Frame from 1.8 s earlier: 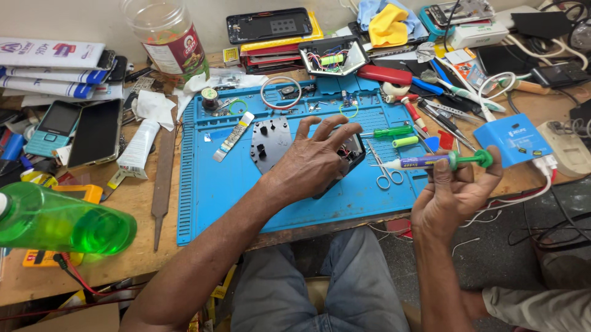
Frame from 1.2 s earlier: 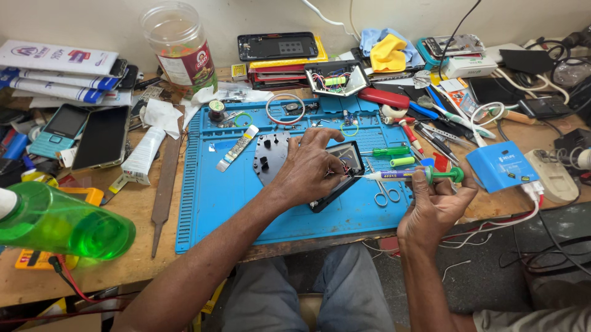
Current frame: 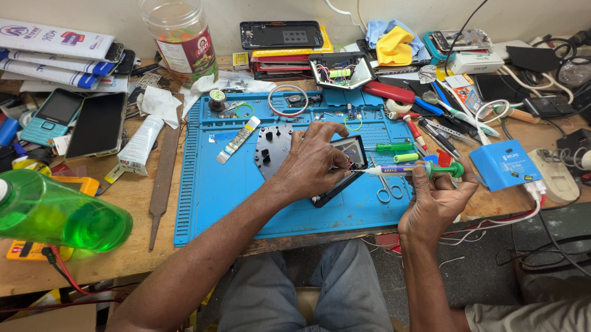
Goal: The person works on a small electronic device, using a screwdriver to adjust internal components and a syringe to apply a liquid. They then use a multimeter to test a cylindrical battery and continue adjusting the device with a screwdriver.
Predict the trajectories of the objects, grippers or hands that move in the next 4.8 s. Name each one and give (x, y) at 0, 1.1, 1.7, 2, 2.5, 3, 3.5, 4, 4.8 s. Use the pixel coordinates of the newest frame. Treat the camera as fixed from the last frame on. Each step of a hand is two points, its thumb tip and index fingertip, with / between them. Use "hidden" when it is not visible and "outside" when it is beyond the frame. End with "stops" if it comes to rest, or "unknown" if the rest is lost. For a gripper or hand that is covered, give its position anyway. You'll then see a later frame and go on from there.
right hand: (418, 168)/(458, 162) (415, 177)/(467, 178) (417, 172)/(468, 169) (416, 171)/(467, 166) (414, 169)/(461, 163) (415, 168)/(460, 159) (418, 168)/(461, 161) (417, 168)/(456, 161) (414, 162)/(446, 149)

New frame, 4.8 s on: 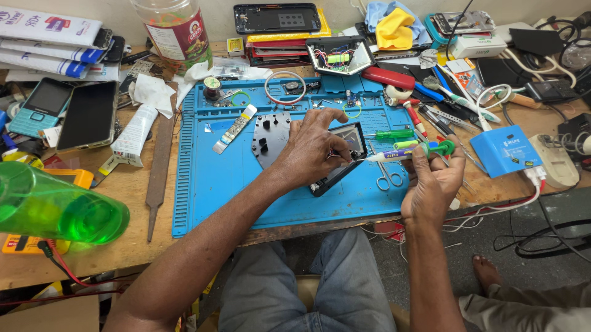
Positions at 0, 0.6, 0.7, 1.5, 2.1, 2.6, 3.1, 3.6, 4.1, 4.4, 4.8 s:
syringe with green plunger: (408, 153) (413, 154) (412, 155) (411, 155) (409, 155) (412, 155) (421, 153) (422, 142) (417, 144) stops
left hand: (344, 167)/(347, 163) (346, 173)/(346, 167) (344, 174)/(346, 167) (344, 175)/(346, 169) (343, 174)/(346, 168) (345, 176)/(347, 169) (347, 149)/(349, 136) (348, 154)/(350, 147) stops
right hand: (417, 149)/(451, 135) (420, 151)/(461, 136) (418, 152)/(461, 137) (419, 152)/(456, 136) (416, 152)/(453, 135) (421, 152)/(458, 137) (434, 155)/(475, 144) (435, 141)/(479, 134) (427, 140)/(468, 132) stops

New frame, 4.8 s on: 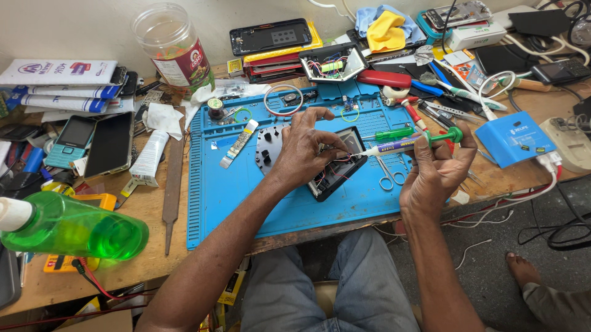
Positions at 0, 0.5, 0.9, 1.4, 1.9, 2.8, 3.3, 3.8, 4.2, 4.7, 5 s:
syringe with green plunger: (411, 143) (411, 141) (456, 131) (386, 104) (381, 108) stops
light green cylindrical battery: (409, 144) (409, 144) (409, 144) (409, 144) (409, 144) (393, 141) (364, 203) (352, 207) (322, 200) (245, 200) (233, 204)
left hand: (344, 160)/(346, 154) (345, 160)/(346, 154) (344, 154)/(344, 149) (343, 160)/(346, 150) (366, 156)/(372, 120) (278, 211)/(264, 178) (343, 233)/(345, 206) (349, 218)/(346, 191) (317, 208)/(315, 188) (237, 209)/(229, 202) (91, 254)/outside
right hand: (420, 139)/(459, 125) (421, 137)/(458, 124) (468, 124)/(516, 113) (391, 101)/(365, 80) (492, 270)/(498, 254) (404, 148)/(398, 140) (370, 217)/(367, 198) (356, 221)/(355, 204) (349, 230)/(352, 206) (314, 218)/(309, 201) (308, 202)/(306, 190)

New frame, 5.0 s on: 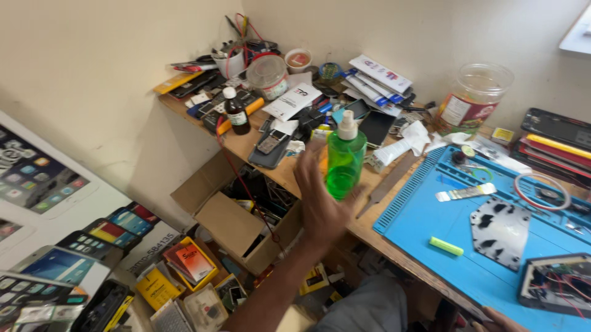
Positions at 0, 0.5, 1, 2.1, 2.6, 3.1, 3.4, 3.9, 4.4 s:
green spray bottle: (345, 160) (280, 137) (287, 129) stops
yellow digital multimeter: (322, 152) (322, 152) (322, 152) (345, 183) (342, 182) (352, 174) stops
red test probe with lead: hidden hidden hidden hidden hidden (326, 271) (315, 277) (413, 326) (393, 302)
black test probe with lead: hidden hidden hidden hidden hidden (332, 273) (328, 284) outside (416, 326)
left hand: (367, 186)/(319, 151) (291, 150)/(272, 120) (303, 152)/(273, 123) (340, 285)/(345, 271) (340, 286)/(342, 285) (324, 245)/(331, 263) (312, 246)/(319, 264) outside/(392, 326) (401, 314)/(401, 306)
right hand: (473, 306)/(479, 295) (469, 296)/(475, 288) (419, 260)/(422, 243) (343, 180)/(349, 179) (343, 178)/(346, 175) (322, 315)/(339, 279) outside outside outside/(450, 323)

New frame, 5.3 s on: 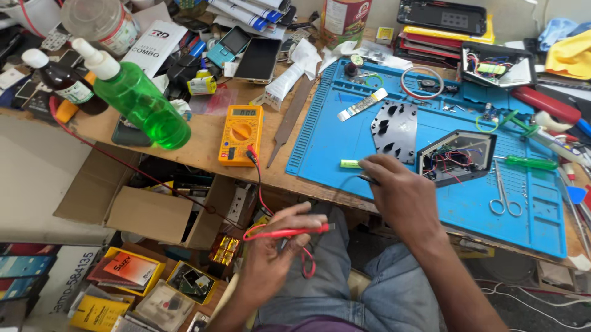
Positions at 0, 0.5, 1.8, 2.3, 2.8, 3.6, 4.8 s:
light green cylindrical battery: (353, 164) (357, 188) (322, 253) (323, 245) (361, 189) (361, 176) (362, 173)
red test probe with lead: (297, 231) (255, 208) (314, 246) (308, 256) (294, 194) (336, 179) (333, 184)
black test probe with lead: (374, 181) (382, 197) (345, 254) (344, 246) (381, 198) (387, 190) (388, 189)
left hand: (310, 238)/(318, 226) (263, 211)/(261, 203) (304, 262)/(299, 260) (304, 266)/(302, 227) (297, 199)/(304, 180) (342, 179)/(347, 167) (353, 177)/(352, 167)
right hand: (370, 182)/(362, 166) (366, 196)/(360, 180) (329, 260)/(322, 245) (329, 254)/(325, 242) (377, 201)/(374, 187) (366, 183)/(369, 169) (367, 182)/(370, 166)

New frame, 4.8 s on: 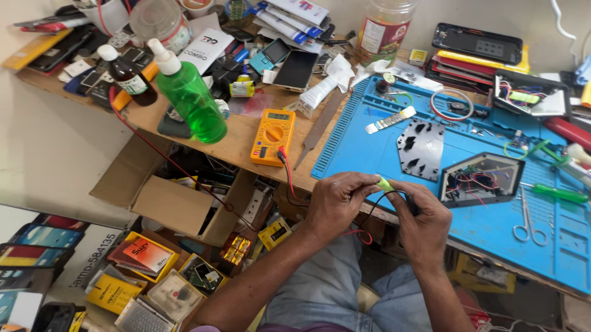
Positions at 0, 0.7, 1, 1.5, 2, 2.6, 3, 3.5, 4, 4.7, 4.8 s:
light green cylindrical battery: (384, 184) (359, 162) (361, 165) (367, 171) (373, 170) (380, 172) (388, 176) (389, 179) (384, 180) (373, 172) (373, 172)
red test probe with lead: (356, 191) (329, 179) (336, 186) (339, 189) (343, 184) (345, 177) (349, 181) (349, 184) (344, 183) (335, 180) (335, 182)
black test probe with lead: (409, 203) (454, 218) (413, 211) (413, 211) (418, 207) (413, 209) (418, 205) (420, 206) (415, 206) (419, 206) (423, 208)
left hand: (377, 187)/(376, 177) (345, 156)/(344, 156) (345, 156)/(342, 161) (351, 162)/(350, 165) (358, 163)/(355, 167) (364, 168)/(363, 168) (371, 177)/(370, 170) (375, 182)/(371, 172) (372, 180)/(367, 176) (355, 170)/(350, 170) (355, 169)/(351, 170)
right hand: (389, 194)/(394, 179) (490, 225)/(437, 195) (397, 201)/(398, 188) (391, 194)/(391, 178) (398, 192)/(399, 178) (400, 185)/(402, 175) (393, 186)/(403, 175) (395, 187)/(405, 177) (390, 189)/(400, 179) (405, 194)/(402, 183) (408, 194)/(402, 184)

